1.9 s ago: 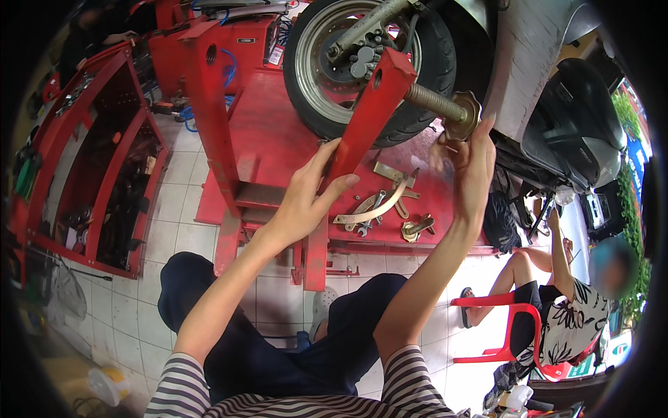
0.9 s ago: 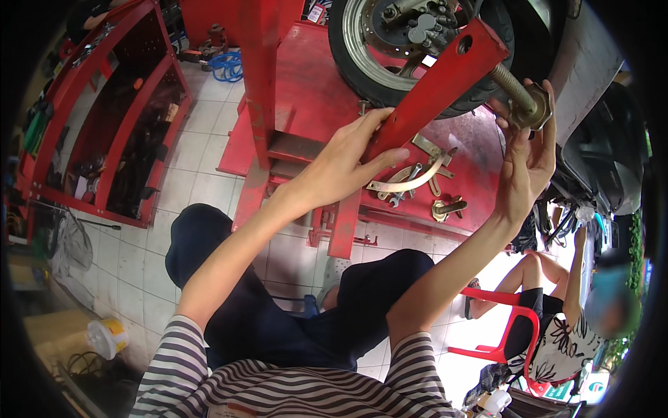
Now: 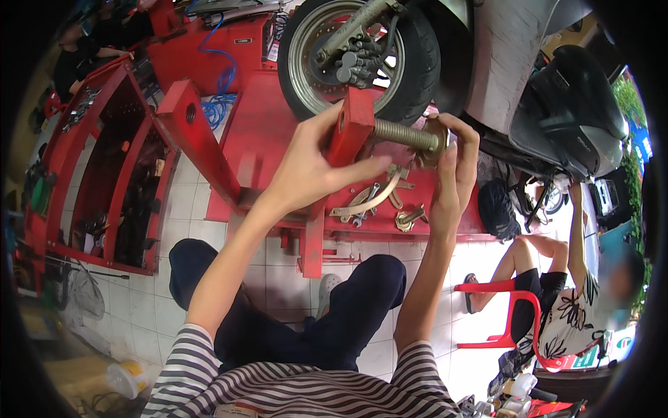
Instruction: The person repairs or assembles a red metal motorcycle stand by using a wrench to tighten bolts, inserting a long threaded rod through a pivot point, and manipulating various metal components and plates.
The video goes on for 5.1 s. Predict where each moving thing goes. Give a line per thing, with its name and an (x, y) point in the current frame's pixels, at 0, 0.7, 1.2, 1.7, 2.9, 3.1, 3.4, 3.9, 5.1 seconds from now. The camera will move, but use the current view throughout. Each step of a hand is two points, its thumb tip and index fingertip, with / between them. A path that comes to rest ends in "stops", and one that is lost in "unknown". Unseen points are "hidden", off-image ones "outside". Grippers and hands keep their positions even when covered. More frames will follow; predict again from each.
red metal U-shaped stand: (254, 199) (270, 203) (262, 211) (266, 208) stops
threaded bolt with disc knob: (412, 138) (414, 153) (417, 166) (420, 164) (421, 164) (419, 163) (417, 163) (413, 163) (409, 149)
left hand: (374, 159)/(366, 125) (368, 167)/(360, 134) (375, 179)/(363, 141) (378, 178)/(367, 139) (375, 175)/(368, 141) (373, 175)/(367, 139) (380, 175)/(365, 141) (379, 176)/(364, 141) (376, 177)/(360, 131)
right hand: (447, 141)/(443, 119) (425, 174)/(431, 130) (447, 169)/(430, 140) (443, 175)/(460, 126) (450, 168)/(457, 131) (433, 183)/(459, 132) (432, 179)/(452, 131) (431, 191)/(453, 133) (425, 162)/(424, 134)

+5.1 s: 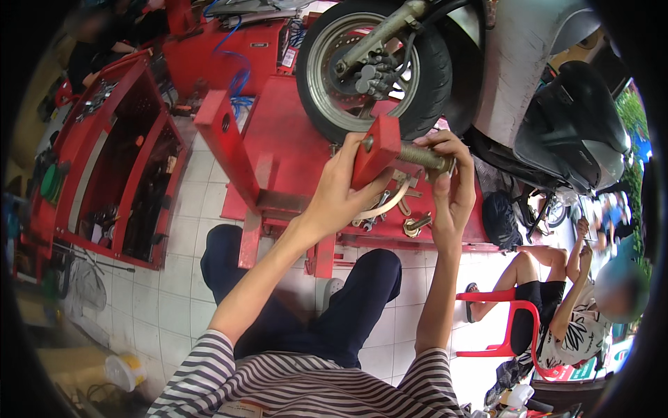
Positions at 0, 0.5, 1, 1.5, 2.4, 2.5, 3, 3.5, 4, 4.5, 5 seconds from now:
red metal U-shaped stand: (286, 203) (295, 202) (315, 198) (317, 216) (322, 219) (315, 216) (304, 207) (287, 209) (292, 206) stops
threaded bolt with disc knob: (423, 158) (445, 160) (459, 183) (457, 195) (446, 203) (444, 204) (447, 193) (431, 183) (424, 187) (426, 178) (422, 175)
left hand: (391, 182)/(379, 140) (275, 164)/(269, 160) (284, 181)/(275, 177) (295, 210)/(246, 194) (410, 205)/(406, 180) (414, 211)/(413, 185) (414, 214)/(422, 151) (397, 196)/(399, 159) (391, 203)/(399, 148) (394, 197)/(394, 166) (396, 192)/(398, 161)
right hand: (436, 169)/(436, 145) (463, 173)/(458, 147) (476, 203)/(476, 167) (485, 208)/(467, 169) (462, 216)/(469, 180) (462, 219)/(467, 185) (438, 215)/(468, 167) (438, 208)/(465, 158) (442, 199)/(473, 156) (453, 187)/(483, 146) (455, 174)/(482, 143)

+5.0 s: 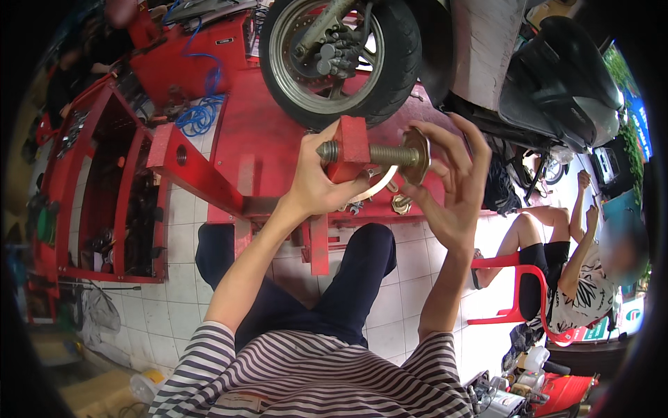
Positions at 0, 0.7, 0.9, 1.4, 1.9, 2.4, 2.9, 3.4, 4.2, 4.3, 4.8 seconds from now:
threaded bolt with disc knob: (391, 156) (384, 161) (383, 158) (379, 156) (383, 155) (381, 155) (381, 153) (378, 145) (372, 148) (372, 151) (372, 155)
right hand: (428, 151)/(458, 111) (428, 161)/(449, 116) (433, 165)/(462, 118) (420, 163)/(445, 116) (401, 161)/(430, 121) (402, 170)/(426, 120) (406, 170)/(440, 111) (389, 179)/(423, 114) (399, 167)/(425, 113) (395, 169)/(426, 107) (398, 159)/(427, 109)

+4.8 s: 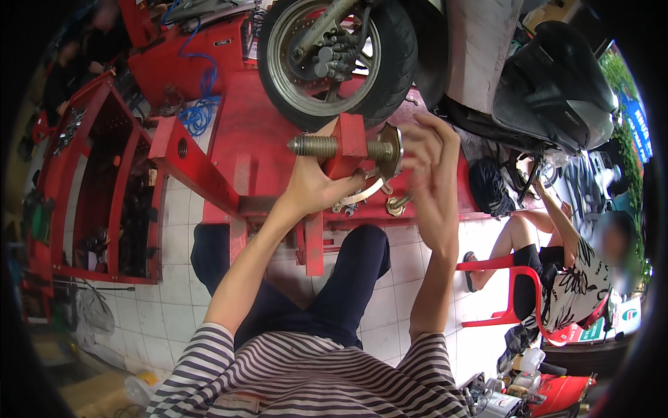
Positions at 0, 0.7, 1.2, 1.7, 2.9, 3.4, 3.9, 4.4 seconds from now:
red metal U-shaped stand: (257, 207) (258, 203) (263, 199) (268, 203) (283, 206) (274, 210) (271, 215) (259, 211)
threaded bolt with disc knob: (374, 149) (370, 134) (362, 114) (342, 99) stops
threaded bolt with disc knob: (398, 204) (398, 204) (398, 204) (398, 222) (156, 196) (173, 165) (176, 143) (176, 139)
left hand: (360, 177)/(357, 137) (363, 163)/(355, 127) (363, 141)/(346, 116) (311, 248)/(308, 230) (149, 216)/(179, 203) (153, 187)/(169, 166) (162, 179)/(145, 121) (149, 163)/(153, 121)
right hand: (395, 159)/(424, 111) (478, 169)/(450, 143) (405, 205)/(419, 196) (416, 218)/(414, 213) (199, 158)/(211, 141) (222, 177)/(236, 170) (213, 187)/(223, 142) (203, 155)/(207, 96)

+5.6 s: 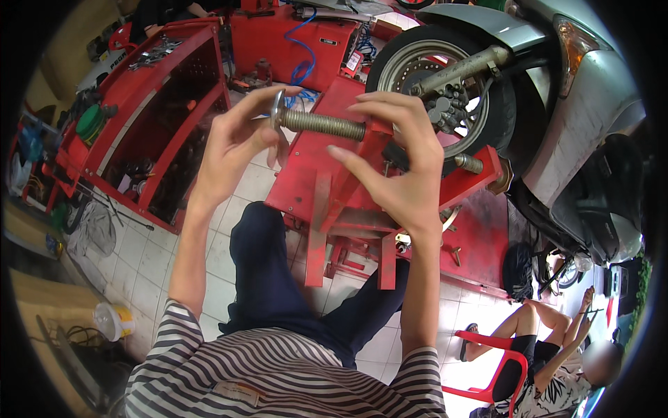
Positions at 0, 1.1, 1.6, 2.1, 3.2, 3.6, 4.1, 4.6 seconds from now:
left hand: (281, 130)/(294, 92) (269, 110)/(285, 124) (280, 162)/(296, 93) (267, 146)/(278, 78) (280, 151)/(276, 84) (280, 156)/(281, 88) (282, 157)/(275, 95) (257, 121)/(273, 96)
right hand: (341, 148)/(355, 113) (345, 156)/(371, 97) (330, 135)/(356, 102) (330, 127)/(351, 111) (327, 131)/(344, 115) (327, 128)/(345, 113) (327, 129)/(345, 114) (319, 133)/(342, 112)

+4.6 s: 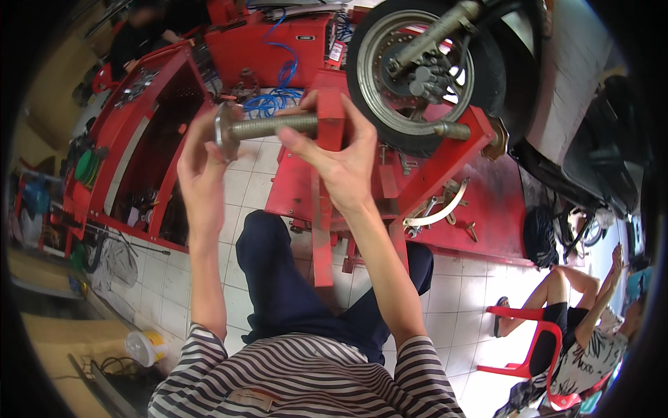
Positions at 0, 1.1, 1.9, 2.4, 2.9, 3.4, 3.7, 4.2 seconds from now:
red metal U-shaped stand: (344, 217) (392, 197) (391, 192) (385, 200) (335, 213) (332, 214) (332, 215) (337, 210)
threaded bolt with disc knob: (261, 127) (228, 128) (230, 128) (259, 127) (267, 127) (264, 130) (266, 128) (269, 127)
left hand: (210, 138)/(229, 109) (215, 150)/(211, 98) (220, 158)/(202, 96) (228, 151)/(227, 105) (215, 118)/(235, 113) (214, 121)/(221, 92) (205, 129)/(236, 102) (234, 146)/(243, 101)
right hand: (276, 134)/(299, 107) (266, 132)/(294, 104) (267, 133)/(291, 105) (277, 133)/(299, 108) (277, 132)/(299, 108) (278, 130)/(299, 110) (283, 132)/(301, 109) (293, 152)/(302, 117)

